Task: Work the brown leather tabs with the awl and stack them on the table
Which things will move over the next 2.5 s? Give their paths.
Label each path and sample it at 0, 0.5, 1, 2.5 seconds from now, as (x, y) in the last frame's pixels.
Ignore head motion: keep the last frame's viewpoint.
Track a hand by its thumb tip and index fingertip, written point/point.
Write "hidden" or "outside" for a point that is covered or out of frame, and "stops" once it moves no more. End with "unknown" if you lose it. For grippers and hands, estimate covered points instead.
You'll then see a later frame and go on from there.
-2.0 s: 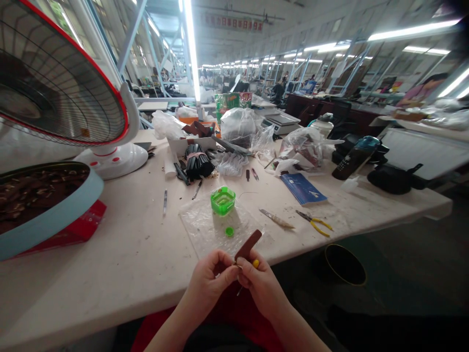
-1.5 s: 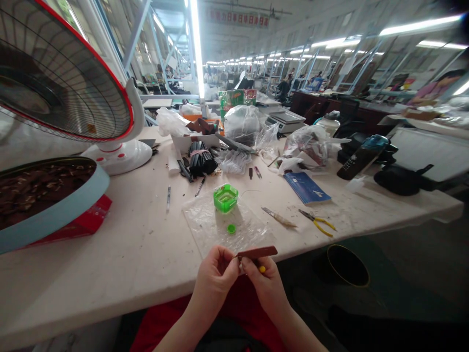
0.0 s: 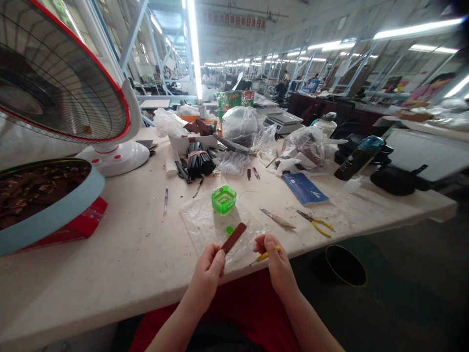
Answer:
yellow-handled awl: (264, 256) (245, 224) (248, 224) (256, 251)
brown leather tab: (233, 240) (217, 230) (217, 227) (244, 233)
left hand: (223, 250)/(223, 260) (209, 242)/(209, 250) (212, 238)/(211, 246) (236, 245)/(233, 253)
right hand: (267, 236)/(256, 243) (246, 213)/(242, 222) (249, 214)/(244, 223) (248, 233)/(245, 244)

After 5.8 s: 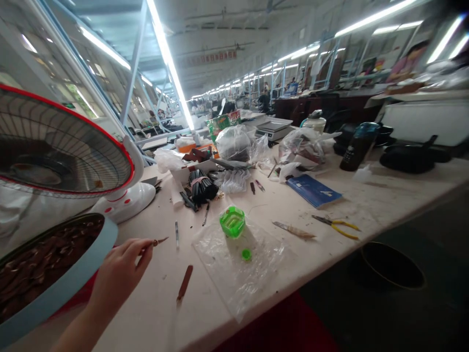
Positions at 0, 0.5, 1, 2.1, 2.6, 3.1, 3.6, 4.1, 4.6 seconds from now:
yellow-handled awl: hidden hidden (374, 289) (271, 292) (268, 301) (269, 319) (270, 309) (269, 307) (279, 305)
brown leather tab: (158, 242) (166, 246) (205, 257) (255, 253) (260, 263) (254, 268) (253, 269) (261, 269) (272, 278)
left hand: (151, 249)/(151, 244) (158, 252)/(157, 247) (189, 268)/(192, 264) (251, 290)/(255, 288) (248, 284)/(246, 278) (253, 289)/(249, 289) (253, 295)/(249, 296) (256, 300)/(248, 301) (257, 295)/(248, 301)

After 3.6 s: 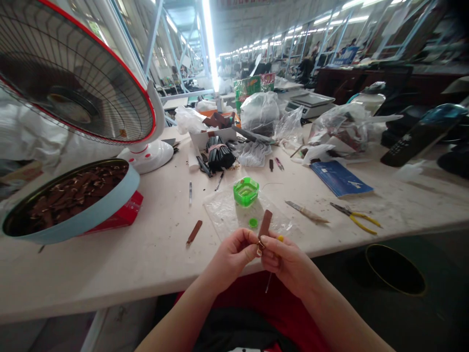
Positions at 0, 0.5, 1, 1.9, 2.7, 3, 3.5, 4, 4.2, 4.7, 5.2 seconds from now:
yellow-handled awl: (275, 261) (273, 260) (284, 260) (278, 254) (270, 254) (269, 251) (272, 219) (268, 219) (279, 223) (273, 234) (263, 249)
brown leather tab: (265, 227) (273, 228) (285, 237) (276, 230) (270, 236) (269, 234) (244, 223) (240, 222) (245, 223) (254, 226) (260, 230)
left hand: (261, 247)/(255, 248) (264, 251)/(254, 251) (266, 247)/(255, 251) (262, 245)/(257, 250) (255, 250)/(252, 253) (254, 249)/(251, 253) (233, 236)/(230, 242) (231, 232)/(229, 240) (237, 235)/(235, 241) (242, 242)/(240, 247) (242, 246)/(239, 251)
right hand: (261, 240)/(263, 246) (262, 240)/(263, 247) (269, 246)/(265, 247) (261, 240)/(263, 247) (255, 245)/(255, 253) (255, 243)/(257, 252) (274, 206)/(268, 214) (270, 208)/(266, 215) (287, 209)/(277, 215) (288, 215)/(275, 225) (253, 235)/(257, 250)

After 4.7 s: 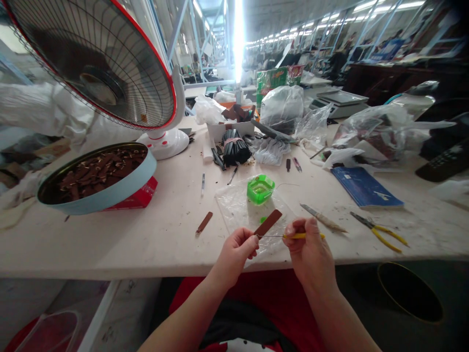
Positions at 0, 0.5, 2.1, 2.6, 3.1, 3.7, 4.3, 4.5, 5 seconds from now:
yellow-handled awl: (293, 236) (281, 249) hidden hidden hidden (276, 248) (274, 258) (274, 258) (279, 257)
brown leather tab: (267, 224) (274, 229) (204, 223) stops
brown leather tab: hidden hidden hidden hidden (140, 153) (275, 221) (269, 227) (274, 231) (278, 235)
left hand: (259, 238)/(256, 244) (259, 243)/(255, 248) (118, 170)/(124, 167) (117, 174)/(112, 175) (140, 169)/(136, 170) (258, 241)/(252, 246) (265, 252)/(258, 249) (265, 252)/(255, 254) (262, 249)/(258, 252)
right hand: (313, 217)/(296, 226) (272, 233)/(274, 249) unknown

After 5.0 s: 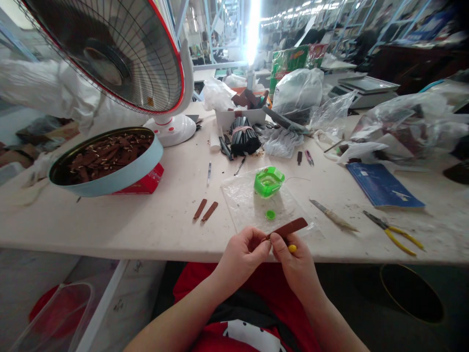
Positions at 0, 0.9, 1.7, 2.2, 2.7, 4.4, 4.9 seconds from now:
yellow-handled awl: (287, 252) (295, 213) (310, 226) (316, 228) (285, 243) (280, 252) (271, 246)
brown leather tab: (288, 230) (263, 212) (268, 214) (267, 217) (276, 225) (196, 206) (196, 206)
left hand: (270, 243)/(265, 245) (255, 220)/(250, 226) (262, 228)/(257, 233) (257, 229)/(253, 235) (262, 238)/(258, 242) (106, 144)/(107, 148) (260, 240)/(256, 237)
right hand: (273, 234)/(272, 243) (298, 201)/(289, 207) (332, 210)/(312, 216) (338, 215)/(317, 222) (270, 230)/(274, 243) (274, 233)/(264, 245) (256, 236)/(253, 239)

